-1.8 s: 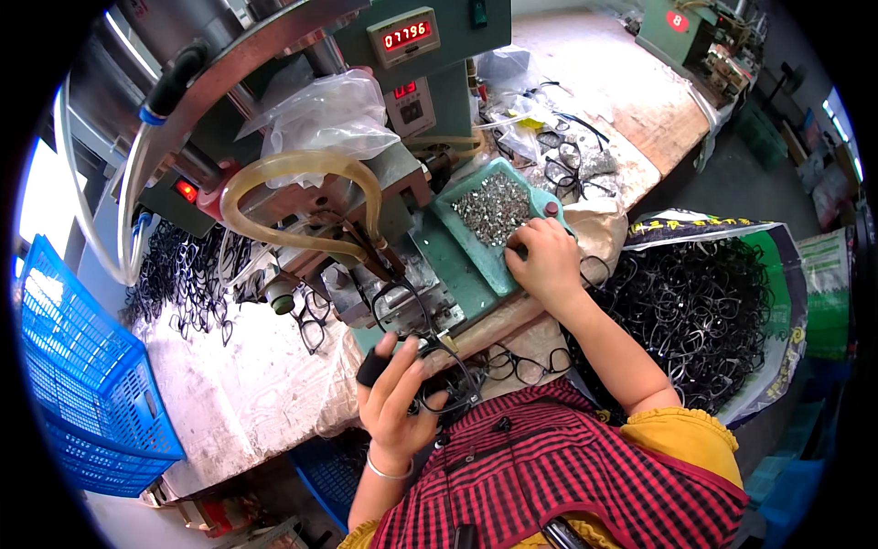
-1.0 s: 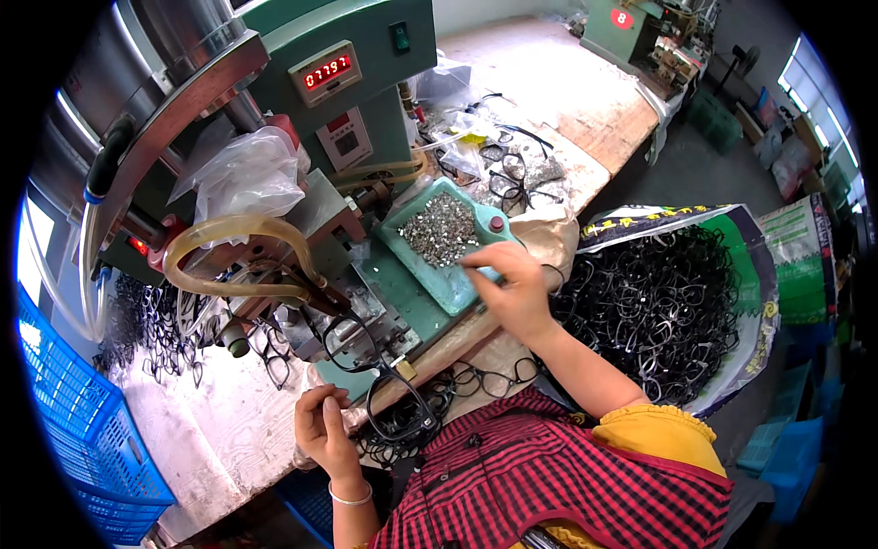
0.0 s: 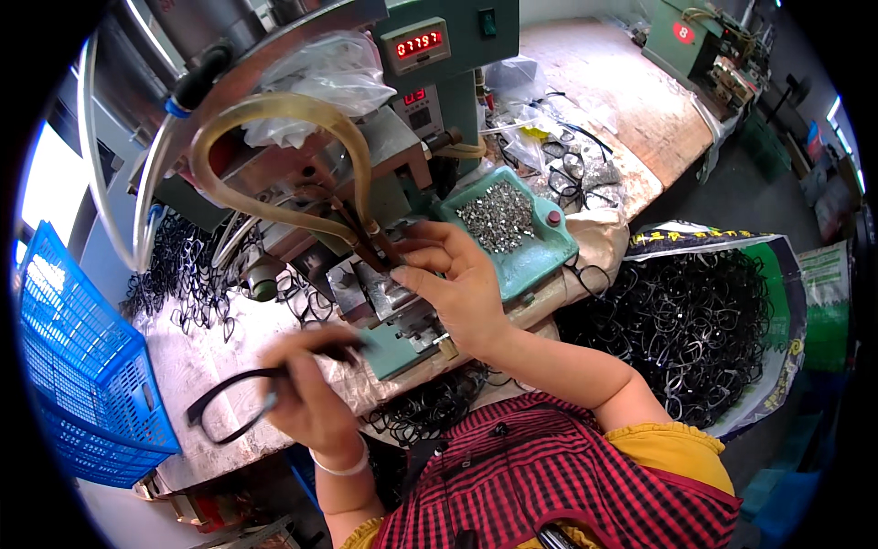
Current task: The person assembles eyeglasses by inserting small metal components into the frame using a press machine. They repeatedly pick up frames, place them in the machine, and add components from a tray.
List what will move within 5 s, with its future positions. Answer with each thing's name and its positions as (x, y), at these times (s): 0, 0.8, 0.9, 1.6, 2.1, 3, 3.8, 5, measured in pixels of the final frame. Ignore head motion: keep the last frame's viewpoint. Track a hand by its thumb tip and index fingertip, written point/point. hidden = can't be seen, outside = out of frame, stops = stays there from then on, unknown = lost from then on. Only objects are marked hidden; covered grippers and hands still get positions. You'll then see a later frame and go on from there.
clear plastic bag of metal parts: (599, 176) (599, 176) (599, 176) (651, 157) (531, 310) (505, 347) (543, 359) (477, 191)
black eyeglass frame: hidden (623, 176) (625, 174) (688, 144) (579, 235) (517, 325) hidden hidden
left hand: (306, 343)/(330, 330) (511, 370)/(510, 329) (492, 362)/(495, 331) (461, 355)/(460, 341) (563, 360)/(499, 309) (469, 327)/(510, 326) (510, 326)/(540, 331) (464, 209)/(461, 188)
right hand: (403, 271)/(409, 231) (602, 195)/(599, 200) (617, 190)/(632, 185) (668, 142)/(668, 148) (577, 250)/(542, 243) (509, 356)/(531, 299) (595, 342)/(595, 298) (502, 175)/(486, 171)

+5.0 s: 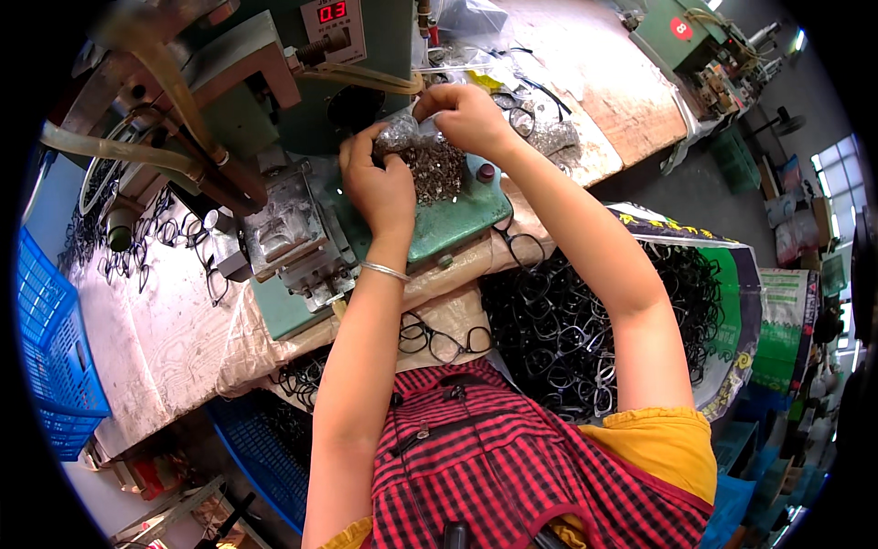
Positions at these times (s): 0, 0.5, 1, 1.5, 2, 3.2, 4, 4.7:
clear plastic bag of metal parts: (405, 135) (403, 150) (404, 140) (418, 134) (495, 80) hidden hidden hidden
pile of black eyeglass frames: (117, 233) (117, 233) (117, 233) (117, 233) (117, 233) (136, 174) (151, 202) (225, 202)
left hand: (385, 153)/(384, 129) (365, 146)/(374, 134) (349, 137)/(373, 124) (349, 138)/(385, 119) (411, 172)/(413, 138) (85, 236)/(71, 260) (144, 235)/(131, 223) (83, 277)/(86, 275)
right hand: (436, 119)/(419, 114) (411, 127)/(411, 118) (420, 122)/(414, 109) (432, 122)/(424, 103) (515, 68)/(515, 61) (241, 20)/outside (170, 163)/(170, 142) (253, 29)/outside

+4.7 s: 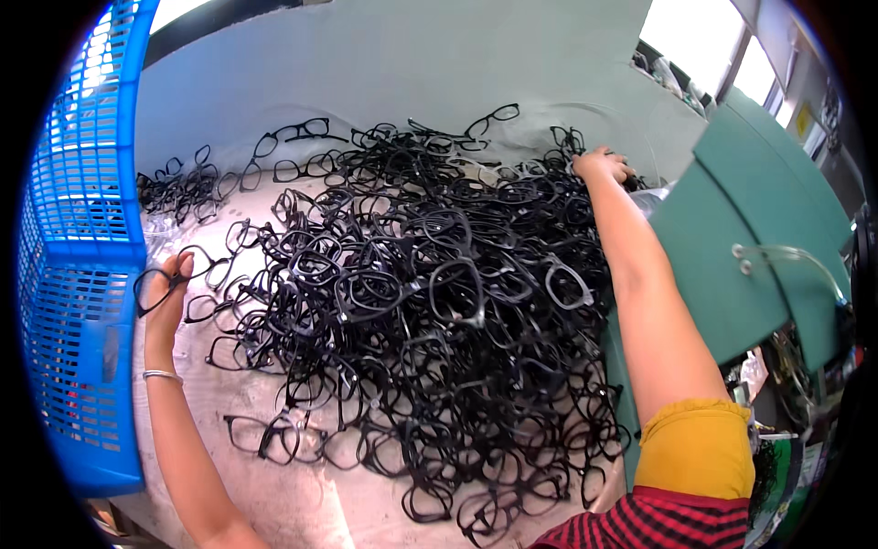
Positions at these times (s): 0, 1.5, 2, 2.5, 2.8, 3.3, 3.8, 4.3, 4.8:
pile of black eyeglass frames: (432, 309) (567, 399) (622, 437) stops
black eyeglass frame: hidden hidden (480, 253) (760, 501) (759, 479) stops
left hand: (192, 260)/(195, 257) (477, 259)/(427, 262) (477, 255)/(435, 244) (742, 497)/(747, 489) (736, 484)/(748, 475) (729, 488)/(748, 475) (632, 528)/(629, 528) (634, 513)/(640, 510) (671, 408)/(649, 408)
right hand: (577, 158)/(613, 147) (684, 528)/(683, 520) (725, 406)/(730, 402) (732, 397)/(733, 390) (738, 394)/(737, 385) (722, 406)/(724, 402) (736, 406)/(737, 399) (736, 411)/(738, 404) (748, 421)/(755, 395)

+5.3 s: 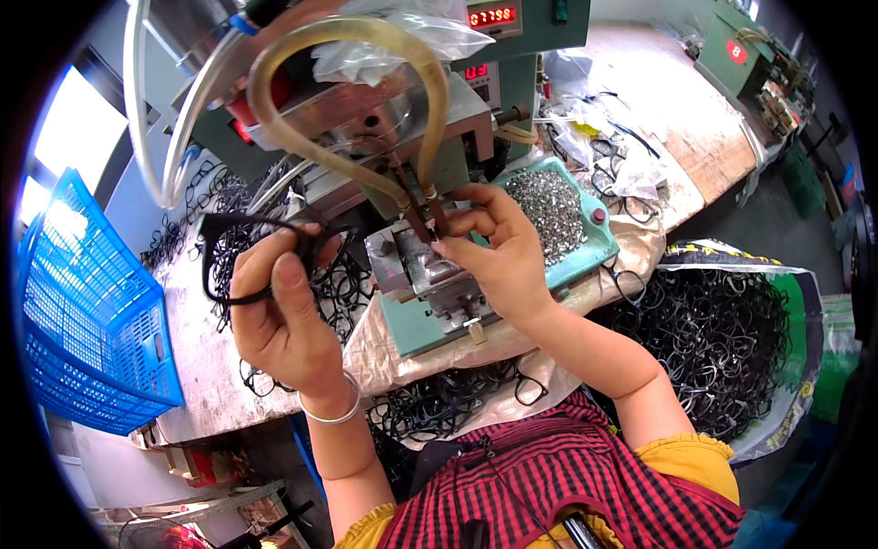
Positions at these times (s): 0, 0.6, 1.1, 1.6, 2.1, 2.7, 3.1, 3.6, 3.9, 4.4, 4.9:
black eyeglass frame: (274, 255) (462, 331) (461, 330) (463, 325) (463, 325) (463, 325) hidden hidden hidden hidden hidden
black eyeglass frame: hidden hidden hidden hidden (233, 354) (271, 353) (462, 354) (460, 324) stops
left hand: (282, 261)/(288, 238) (473, 336)/(477, 321) (469, 339)/(474, 321) (258, 384)/(252, 378) (236, 359)/(238, 354) (240, 335)/(274, 324) (455, 309)/(474, 326) (448, 307)/(480, 326) (246, 403)/(242, 402) (293, 367)/(292, 350) (304, 322)/(314, 313)
right hand: (441, 248)/(450, 196) (552, 219)/(555, 207) (516, 206)/(508, 192) (527, 201)/(523, 190) (600, 238)/(597, 227) (449, 246)/(459, 197) (532, 222)/(534, 202) (507, 206)/(505, 196) (567, 205)/(563, 194) (586, 227)/(583, 217) (462, 239)/(465, 202)

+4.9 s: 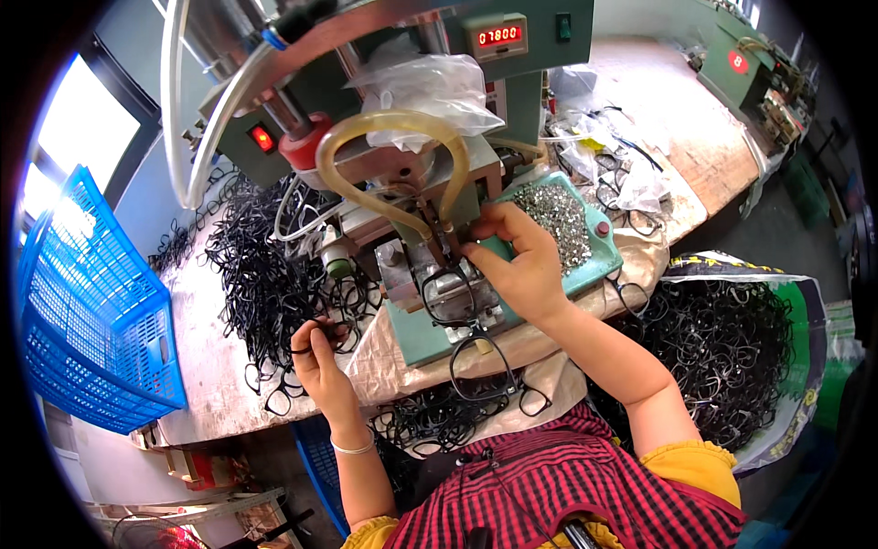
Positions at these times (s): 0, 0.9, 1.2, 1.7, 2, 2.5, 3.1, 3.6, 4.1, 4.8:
black eyeglass frame: (318, 338) (472, 333) (467, 337) (471, 330) (471, 330) (471, 330) hidden hidden hidden hidden
black eyeglass frame: hidden hidden hidden hidden hidden (327, 334) (466, 348) (481, 328) (473, 333) (473, 333)
black eyeglass frame: hidden hidden hidden hidden hidden hidden hidden hidden (270, 390) (350, 329)
left hand: (312, 329)/(321, 320) (480, 341)/(482, 328) (472, 352)/(474, 336) (283, 317)/(276, 324) (284, 323)/(282, 323) (307, 312)/(323, 312) (470, 355)/(478, 338) (471, 357)/(480, 332) (294, 388)/(285, 387) (321, 304)/(342, 318)
right hand: (469, 248)/(472, 213) (553, 235)/(556, 224) (535, 224)/(533, 211) (537, 221)/(536, 209) (608, 248)/(609, 239) (471, 252)/(476, 221) (503, 250)/(498, 222) (561, 224)/(560, 214) (549, 214)/(546, 204) (474, 240)/(474, 207)

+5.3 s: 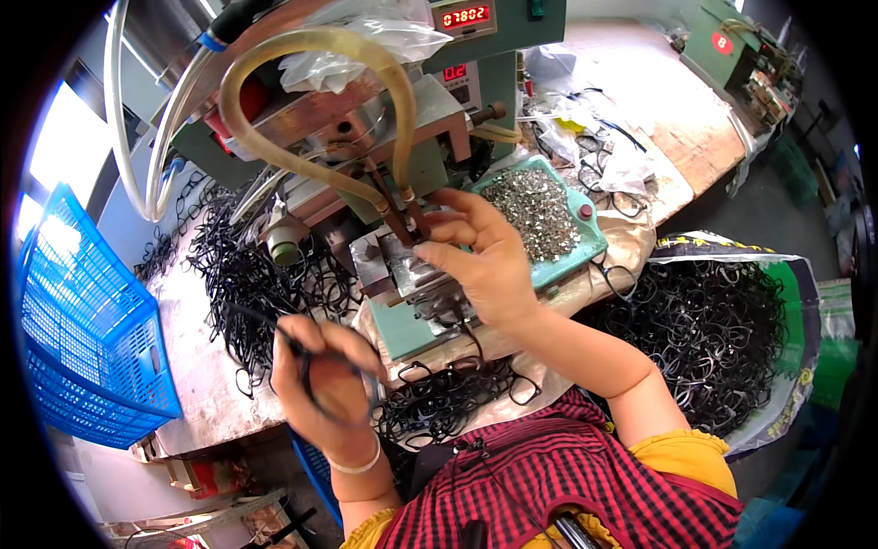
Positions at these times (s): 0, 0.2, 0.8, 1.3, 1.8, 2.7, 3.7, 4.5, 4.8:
black eyeglass frame: (302, 357) (431, 384) (450, 324) (463, 320) (463, 320) hidden hidden hidden hidden
black eyeglass frame: hidden hidden hidden hidden (234, 310) (442, 341) (447, 327) stops
black eyeglass frame: hidden hidden hidden hidden hidden hidden hidden (322, 300) (291, 317)
left hand: (269, 342)/(315, 341) (402, 331)/(432, 352) (433, 305)/(471, 329) (260, 340)/(254, 333) (230, 300)/(244, 295) (428, 298)/(453, 326) (233, 339)/(230, 345) (307, 302)/(307, 306) (269, 326)/(271, 303)
right hand: (423, 251)/(430, 198) (450, 259)/(444, 215) (500, 210)/(495, 196) (517, 203)/(515, 191) (565, 236)/(559, 225) (485, 230)/(481, 204) (521, 199)/(517, 188) (456, 240)/(453, 213) (430, 250)/(437, 196)

